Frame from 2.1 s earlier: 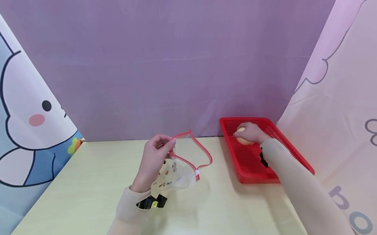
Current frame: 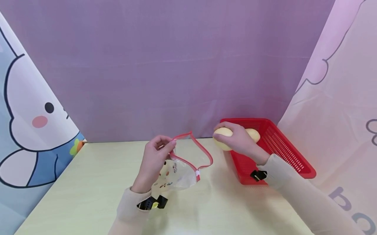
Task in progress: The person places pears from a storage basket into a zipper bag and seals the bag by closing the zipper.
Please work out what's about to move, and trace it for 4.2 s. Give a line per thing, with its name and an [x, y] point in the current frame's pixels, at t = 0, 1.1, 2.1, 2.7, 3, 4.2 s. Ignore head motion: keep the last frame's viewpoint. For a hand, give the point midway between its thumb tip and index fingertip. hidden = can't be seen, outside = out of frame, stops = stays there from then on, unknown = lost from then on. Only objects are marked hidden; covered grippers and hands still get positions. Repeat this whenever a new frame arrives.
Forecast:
pale yellow pear: [224, 139] [203, 148] hidden hidden hidden hidden
right hand: [213, 135] [194, 145] [194, 141] [198, 139] [201, 140] [222, 129]

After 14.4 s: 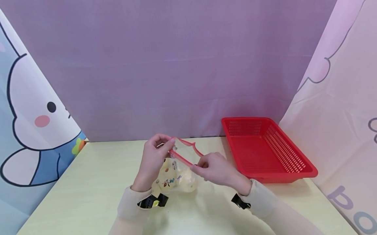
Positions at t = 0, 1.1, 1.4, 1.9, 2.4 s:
clear Mickey zipper bag with red seal: [178, 171] [178, 169] [181, 166] [187, 165] [191, 165]
left hand: [172, 141] [167, 138] [163, 137] [154, 135] [163, 135]
right hand: [192, 172] [202, 145] [204, 138] [209, 134] [213, 137]

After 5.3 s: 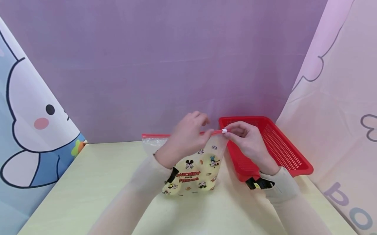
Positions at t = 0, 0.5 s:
left hand: [211, 129] [222, 135]

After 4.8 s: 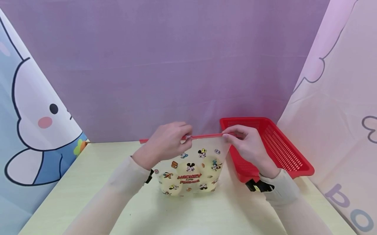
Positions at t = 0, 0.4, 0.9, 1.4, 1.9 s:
left hand: [186, 140] [186, 140] [180, 140] [172, 141] [171, 141]

